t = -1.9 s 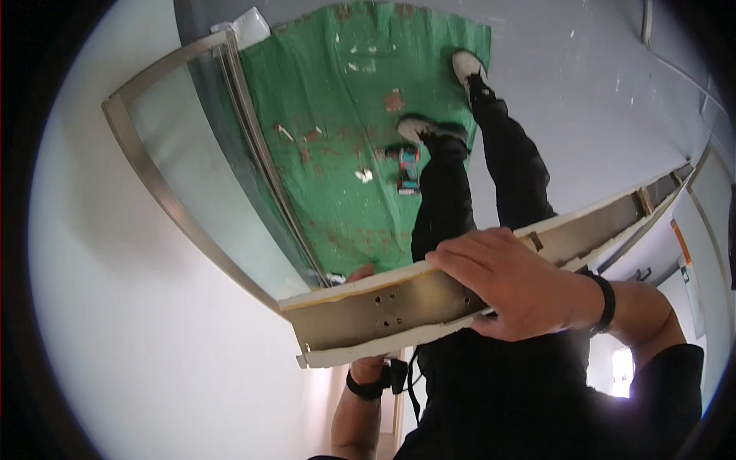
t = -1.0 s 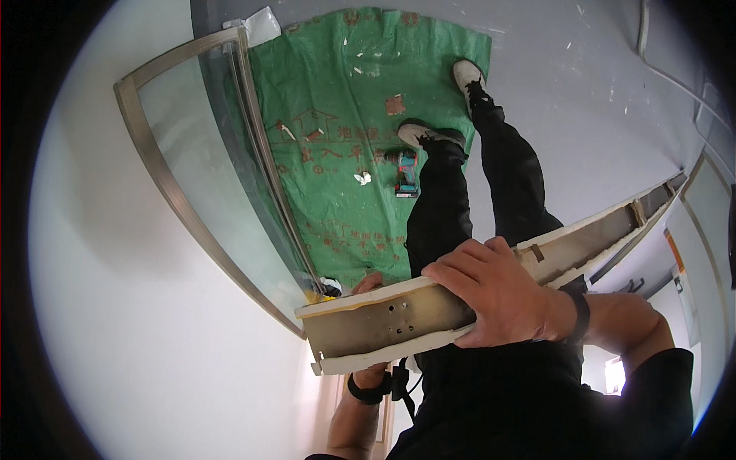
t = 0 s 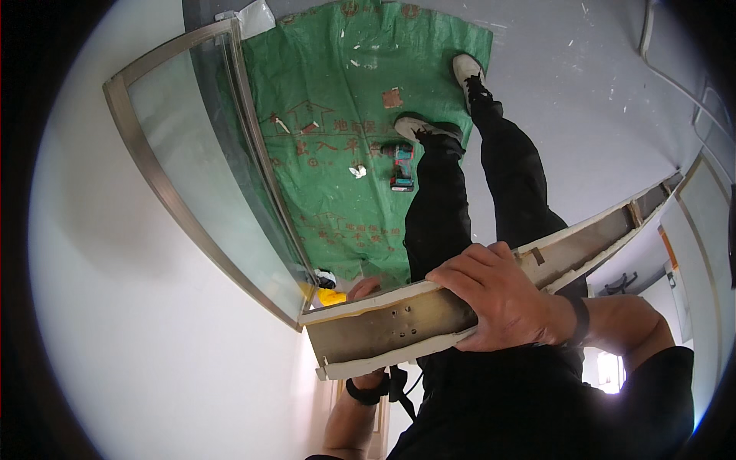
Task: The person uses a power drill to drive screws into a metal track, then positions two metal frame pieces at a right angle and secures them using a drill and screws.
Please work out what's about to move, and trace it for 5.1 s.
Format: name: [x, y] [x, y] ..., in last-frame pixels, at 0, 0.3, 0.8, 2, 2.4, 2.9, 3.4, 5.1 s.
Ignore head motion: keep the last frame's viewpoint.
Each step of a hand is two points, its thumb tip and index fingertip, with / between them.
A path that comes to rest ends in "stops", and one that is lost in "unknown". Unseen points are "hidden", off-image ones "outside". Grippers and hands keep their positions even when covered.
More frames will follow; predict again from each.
long metal channel track with screw holes: [558, 255] [556, 259] [553, 255] [556, 256] [557, 253] [558, 253] [546, 239] [475, 50]
left hand: [403, 332]/[374, 282] [383, 329]/[368, 283] [409, 335]/[359, 278] [412, 323]/[362, 278] [417, 323]/[367, 276] [418, 322]/[367, 277] [401, 284]/[383, 262] [386, 29]/[372, 28]
right hand: [463, 340]/[436, 276] [460, 340]/[431, 275] [454, 336]/[428, 271] [455, 336]/[425, 269] [453, 334]/[425, 265] [452, 333]/[426, 263] [435, 296]/[410, 222] [403, 17]/[405, 11]

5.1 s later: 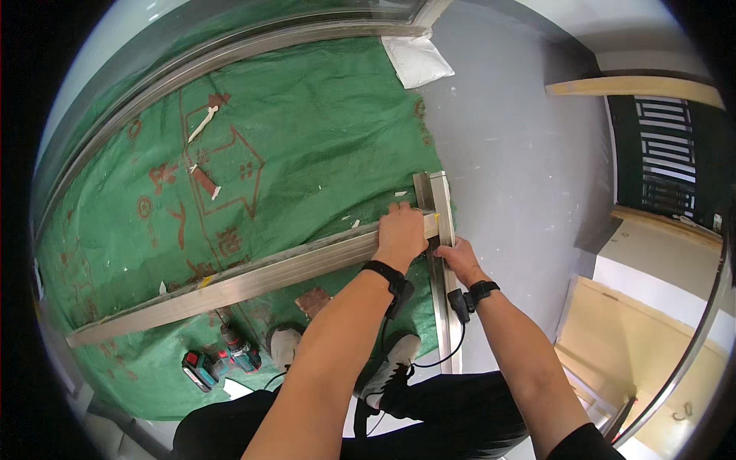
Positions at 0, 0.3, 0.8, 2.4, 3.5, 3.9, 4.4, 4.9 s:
long metal channel track with screw holes: [450, 339] [449, 340] [445, 335] [440, 313] [437, 319] [445, 336] stops
metal crossbar with yellow tape: [259, 278] [261, 280] [265, 286] [270, 289] [270, 289] [270, 281] [264, 278] [264, 278]
left hand: [419, 242]/[411, 224] [381, 249]/[383, 222] [380, 244]/[381, 231] [382, 245]/[383, 230] [383, 245]/[382, 232] [406, 249]/[403, 222] [425, 206]/[422, 205] [403, 207]/[398, 204]
right hand: [436, 251]/[437, 246] [433, 252]/[438, 247] [428, 248]/[438, 239] [426, 249]/[440, 243] [426, 248]/[438, 240] [428, 245]/[440, 242] [425, 241]/[438, 240] [419, 242]/[434, 241]

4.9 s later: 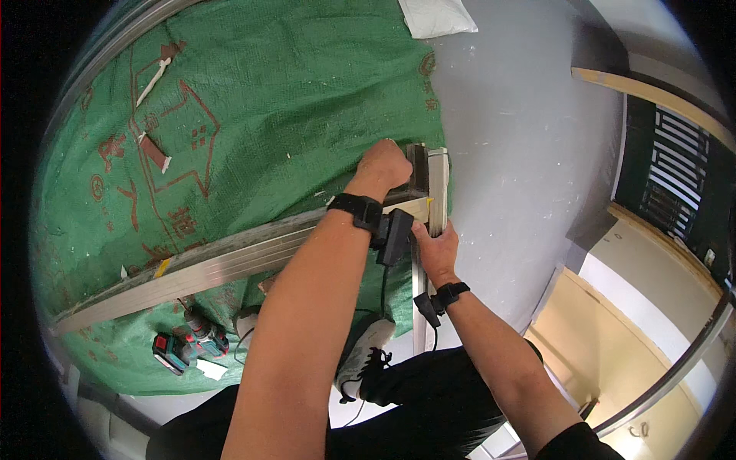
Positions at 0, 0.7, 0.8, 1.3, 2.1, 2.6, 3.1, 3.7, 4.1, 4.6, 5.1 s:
long metal channel track with screw holes: [423, 333] [426, 334] [426, 336] [382, 337] stops
metal crossbar with yellow tape: [228, 259] [233, 257] [229, 258] [220, 279] stops
red plastic bag of screws: hidden hidden hidden hidden [520, 457] [520, 457] [520, 457] outside outside outside outside
left hand: [397, 176]/[392, 171] [376, 239]/[374, 202] [376, 240]/[373, 202] [324, 239]/[302, 172] unknown
right hand: [411, 222]/[428, 219] [418, 219]/[434, 221] [416, 219]/[432, 221] [467, 253]/[480, 245] outside outside outside outside outside outside outside

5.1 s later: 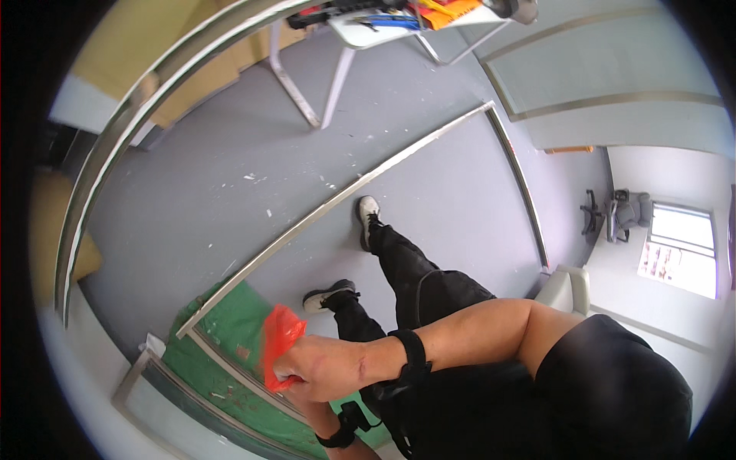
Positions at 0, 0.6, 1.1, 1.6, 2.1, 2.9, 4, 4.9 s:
red plastic bag of screws: [279, 339] [241, 433] [210, 412] [196, 370] [199, 369] [202, 363] [205, 358] [200, 371]
left hand: [300, 359]/[289, 352] [254, 417]/[257, 414] [227, 405]/[230, 406] [208, 372]/[210, 372] [214, 361]/[212, 358] [211, 357]/[209, 356] [207, 357]/[208, 357] [204, 378]/[204, 377]
right hand: [294, 383]/[296, 378] [238, 443]/[243, 437] [194, 413]/[196, 408] [185, 363]/[186, 361] [186, 361]/[183, 362] [201, 359]/[200, 359] [163, 296]/[159, 290] [189, 350]/[192, 345]

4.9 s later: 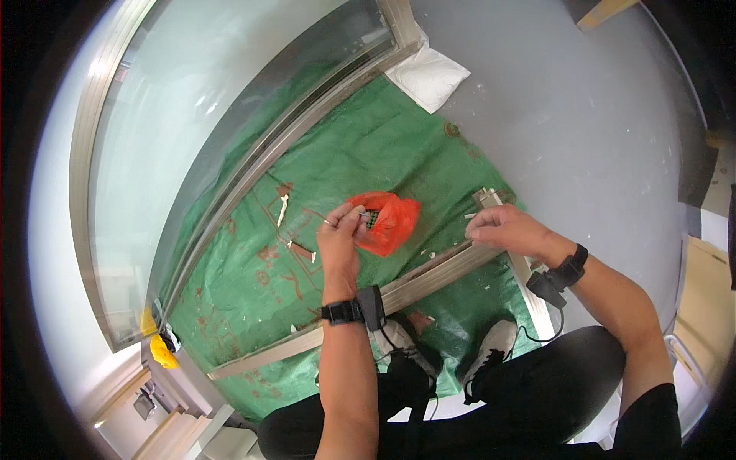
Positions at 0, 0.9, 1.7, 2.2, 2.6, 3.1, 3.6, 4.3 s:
long metal channel track with screw holes: [538, 315] [538, 315] [538, 315] [538, 315] [538, 315] [466, 374] [452, 391] [467, 390]
metal crossbar with yellow tape: [389, 297] [376, 311] [351, 318] [400, 284] [468, 257] [463, 310] [424, 349] [430, 354]
small metal screw: hidden hidden hidden hidden [514, 236] [561, 259] [567, 276] [561, 280]
left hand: [354, 212]/[351, 206] [483, 264]/[464, 229] [477, 266]/[460, 234] [479, 257]/[465, 238] [479, 270]/[461, 244] [517, 309]/[509, 275] [488, 346]/[476, 302] [496, 351]/[484, 305]
right hand: [472, 234]/[471, 235] [536, 216]/[531, 217] [509, 226]/[505, 227] [516, 236]/[513, 235] [524, 232]/[515, 235] [569, 264]/[564, 259] [570, 282]/[569, 275] [561, 286]/[564, 277]

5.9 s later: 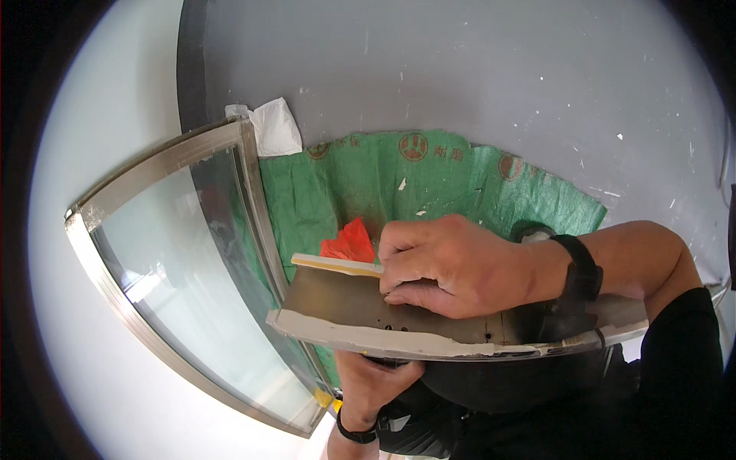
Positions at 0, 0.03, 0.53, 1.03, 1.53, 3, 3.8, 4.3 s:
long metal channel track with screw holes: [517, 329] [517, 329] [523, 313] [521, 269] [534, 216] stops
metal crossbar with yellow tape: [389, 362] [389, 361] [393, 348] [395, 290] [386, 216] [327, 352] [327, 352] [390, 298]
teal cordless drill: hidden hidden hidden hidden hidden [417, 372] [422, 208] [711, 191]
left hand: [423, 348]/[393, 319] [423, 348]/[393, 319] [423, 335]/[398, 306] [426, 276]/[397, 246] [431, 201]/[415, 187] [434, 376]/[423, 368] [358, 286]/[387, 257] [437, 211]/[405, 195]
right hand: [400, 303]/[405, 291] [400, 302]/[406, 291] [404, 283]/[403, 270] [406, 229]/[408, 217] [493, 144]/[500, 131] [315, 269]/[319, 237] [409, 271]/[415, 216] [665, 252]/[654, 157]

